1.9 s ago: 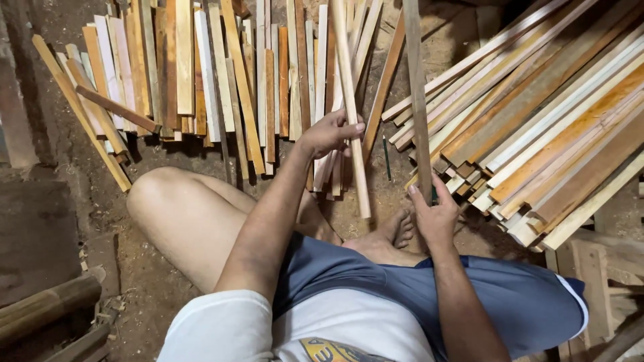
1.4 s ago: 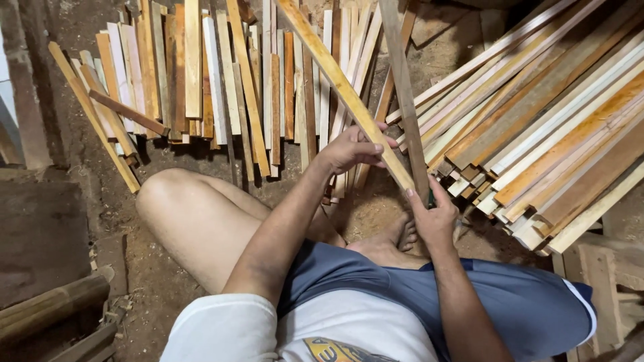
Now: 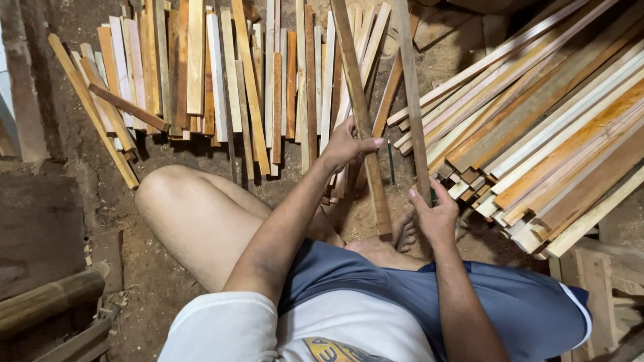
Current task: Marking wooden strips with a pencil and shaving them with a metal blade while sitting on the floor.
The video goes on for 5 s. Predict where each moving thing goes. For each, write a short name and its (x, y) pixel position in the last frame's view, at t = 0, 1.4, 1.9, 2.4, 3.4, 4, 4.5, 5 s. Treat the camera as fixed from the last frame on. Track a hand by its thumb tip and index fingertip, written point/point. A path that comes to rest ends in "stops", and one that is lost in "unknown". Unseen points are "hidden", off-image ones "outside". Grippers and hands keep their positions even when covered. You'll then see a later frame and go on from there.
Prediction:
gray-brown wooden straightedge: (413, 93) (426, 97) (362, 97) (347, 101) (382, 98) (341, 113) (339, 109) (380, 135)
dark green pencil: (434, 194) (451, 193) (426, 196) (420, 199) (433, 196) (425, 200) (427, 202) (406, 89)
yellow-orange and brown wooden strip: (361, 116) (326, 101) (346, 89) (346, 92) (345, 98) (353, 102) (348, 98) (384, 98)
left hand: (380, 144)/(368, 125) (369, 138)/(366, 125) (397, 164)/(401, 146) (397, 169)/(396, 145) (386, 158)/(389, 139) (394, 164)/(395, 140) (386, 159)/(390, 134) (412, 214)/(424, 189)
right hand: (410, 194)/(426, 179) (430, 187)/(451, 167) (405, 196)/(419, 175) (401, 199)/(412, 181) (412, 197)/(428, 179) (406, 203)/(415, 187) (404, 205)/(423, 185) (402, 75)/(392, 64)

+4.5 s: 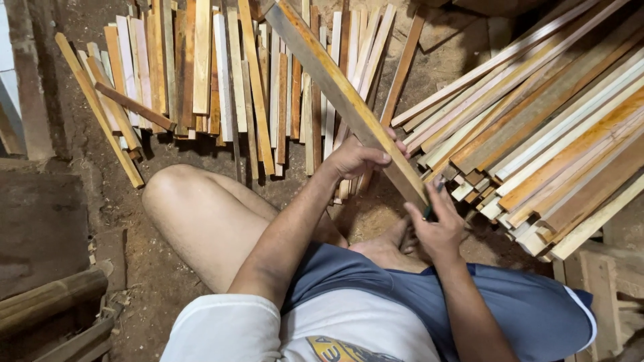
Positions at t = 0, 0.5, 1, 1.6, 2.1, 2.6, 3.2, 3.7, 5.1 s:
gray-brown wooden straightedge: (343, 109) (384, 134) (395, 137) (374, 123) (340, 97) (319, 87) (376, 127) (342, 97) (446, 139)
dark green pencil: (432, 201) (411, 88) (429, 93) (428, 142) (437, 181) (462, 192) (413, 93) (452, 189) (546, 145)
yellow-orange and brown wooden strip: (352, 98) (391, 97) (408, 99) (394, 110) (362, 82) (350, 76) (385, 57) (373, 83) (570, 119)
left hand: (390, 159)/(394, 133) (416, 214)/(428, 188) (417, 211)/(430, 189) (411, 196)/(421, 172) (402, 157)/(405, 130) (378, 134)/(375, 105) (412, 211)/(421, 198) (403, 156)/(405, 127) (429, 179)/(432, 175)
right hand: (408, 204)/(427, 184) (407, 74)/(397, 63) (419, 77)/(407, 70) (418, 122)/(404, 130) (426, 176)/(421, 171) (452, 186)/(449, 184) (400, 87)/(390, 67) (444, 180)/(433, 179) (510, 147)/(551, 130)

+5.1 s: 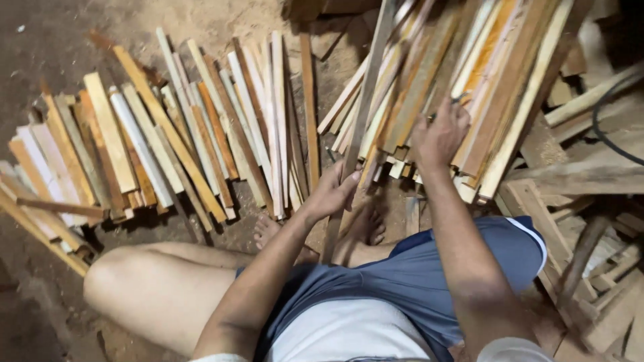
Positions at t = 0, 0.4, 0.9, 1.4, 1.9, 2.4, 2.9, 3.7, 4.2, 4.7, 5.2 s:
gray-brown wooden straightedge: (357, 136) (339, 125) (301, 133) (300, 121) (269, 115) (250, 129) (241, 129) (237, 129) (208, 131) (319, 141) (306, 140)
dark green pencil: (448, 107) (420, 130) (386, 160) (350, 190) (358, 194) (355, 195) (356, 196) (358, 178) (384, 177) (303, 94) (323, 130)
pale pink wooden strip: (281, 121) (281, 121) (255, 121) (275, 134) (216, 123) (225, 130) (223, 131) (228, 125) (202, 124) (307, 107) (303, 126)
left hand: (357, 176)/(359, 172) (345, 162)/(344, 170) (294, 157)/(284, 165) (321, 178)/(318, 172) (316, 171)/(313, 157) (324, 175)/(311, 152) (314, 171)/(304, 147) (322, 172)/(311, 148) (286, 163)/(271, 139) (357, 210)/(362, 189) (352, 206)/(356, 187)
right hand: (421, 119)/(446, 93) (370, 166)/(379, 158) (321, 235)/(333, 218) (328, 198)/(336, 178) (341, 195)/(343, 170) (340, 202)/(341, 184) (338, 198)/(349, 173) (347, 170)/(339, 175) (374, 170)/(370, 170) (296, 82)/(280, 70) (310, 119)/(301, 117)

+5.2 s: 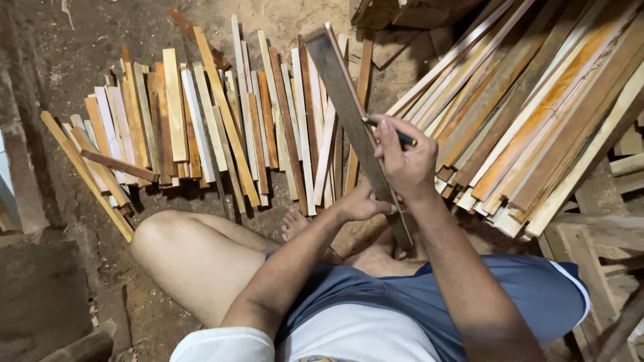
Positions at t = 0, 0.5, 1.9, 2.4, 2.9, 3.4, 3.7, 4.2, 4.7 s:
gray-brown wooden straightedge: (360, 141) (374, 154) (375, 128) (440, 158) (360, 116) (365, 131) (366, 115) (343, 105) (319, 117)
dark green pencil: (392, 133) (410, 106) (438, 216) (515, 146) (462, 170) (415, 190) (390, 202) stops
pale pink wooden strip: (367, 126) (388, 145) (493, 115) (558, 98) (521, 114) stops
pale wooden strip with orange edge: (328, 126) (328, 126) (328, 126) (328, 126) (328, 126) (321, 125) (350, 119) (314, 109) (323, 109)
left hand: (391, 214)/(399, 196) (402, 223)/(411, 207) (397, 183)/(404, 153) (439, 187)/(437, 181) (367, 137)/(372, 147) (348, 184)/(335, 175) (368, 191)/(370, 175) (374, 180)/(366, 164) (380, 190)/(375, 166)
right hand: (383, 120)/(373, 116) (403, 94)/(387, 83) (435, 206)/(437, 196) (492, 155)/(523, 133) (370, 208)/(378, 198) (368, 205)/(382, 188) (375, 201)/(384, 185) (376, 203)/(388, 181) (378, 205)/(384, 189)

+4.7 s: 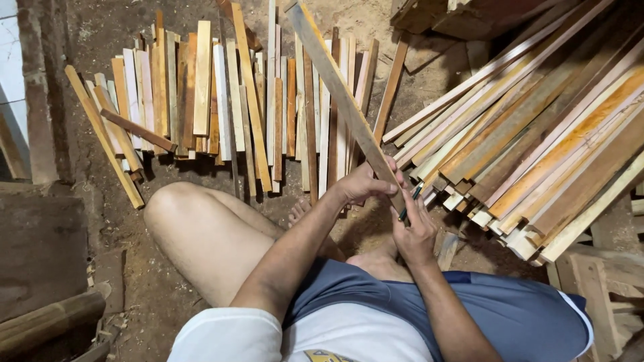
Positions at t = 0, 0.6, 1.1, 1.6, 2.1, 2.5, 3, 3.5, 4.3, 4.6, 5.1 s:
gray-brown wooden straightedge: (348, 109) (348, 110) (370, 119) (344, 107) (385, 122) (401, 139) (386, 127) (390, 130) (377, 114) (341, 99) (315, 92)
dark green pencil: (411, 202) (413, 204) (422, 157) (443, 217) (444, 112) (452, 53) (439, 124) (436, 103) (429, 128) (436, 190) (451, 197)
pale wooden strip with orange edge: (353, 102) (356, 103) (380, 110) (354, 99) (397, 105) (415, 114) (400, 120) (404, 118) (388, 105) (350, 92) (325, 84)
left hand: (399, 191)/(397, 166) (400, 185)/(399, 158) (408, 208)/(417, 180) (391, 168)/(390, 140) (411, 225)/(424, 201) (415, 229)/(426, 214) (414, 221)/(426, 204) (417, 221)/(426, 204) (413, 218)/(422, 199) (407, 183)/(403, 158) (378, 154)/(373, 126)
right hand: (394, 206)/(403, 191) (395, 202)/(406, 187) (422, 152)/(416, 142) (437, 211)/(434, 209) (443, 98)/(431, 92) (444, 49)/(438, 34) (436, 113)/(422, 107) (429, 87)/(412, 91) (419, 111)/(407, 130) (430, 185)/(425, 183) (445, 193)/(440, 190)

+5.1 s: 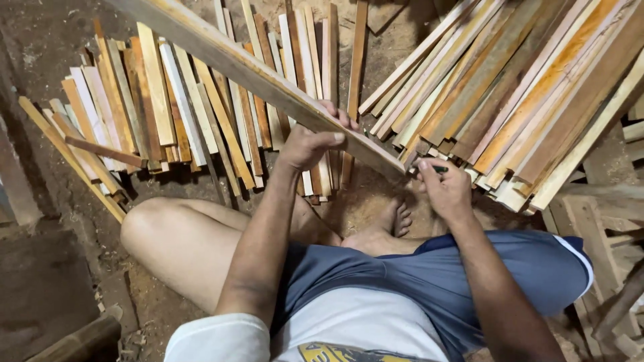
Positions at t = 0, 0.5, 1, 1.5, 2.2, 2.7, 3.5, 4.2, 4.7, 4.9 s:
gray-brown wooden straightedge: (267, 87) (322, 108) (363, 116) (396, 130) (390, 126) (342, 100) (350, 90) (289, 85) (288, 84) (295, 77)
dark green pencil: (431, 168) (434, 191) (438, 214) (588, 171) hidden hidden (383, 176) (384, 179) (385, 182) (381, 142)
pale wooden strip with orange edge: (274, 77) (355, 102) (460, 109) outside outside (567, 165) stops
dark brown and orange wooden strip: hidden hidden hidden (329, 98) (329, 98) (329, 98) (326, 100) (303, 77) (304, 76) (309, 66)
left hand: (345, 139)/(335, 111) (367, 165)/(378, 115) (387, 178)/(407, 154) (409, 195)/(418, 170) (409, 187)/(411, 165) (362, 130)/(368, 136) (352, 162)/(352, 148) (368, 164)/(361, 139) (364, 162)/(358, 136) (374, 178)/(373, 147)
right hand: (423, 164)/(419, 162) (396, 174)/(382, 176) (424, 206)/(435, 195) (573, 157)/(593, 154) (558, 144)/(606, 133) (362, 191)/(372, 178) (366, 177)/(372, 164) (367, 183)/(370, 162) (366, 186)/(381, 161) (384, 133)/(376, 122)

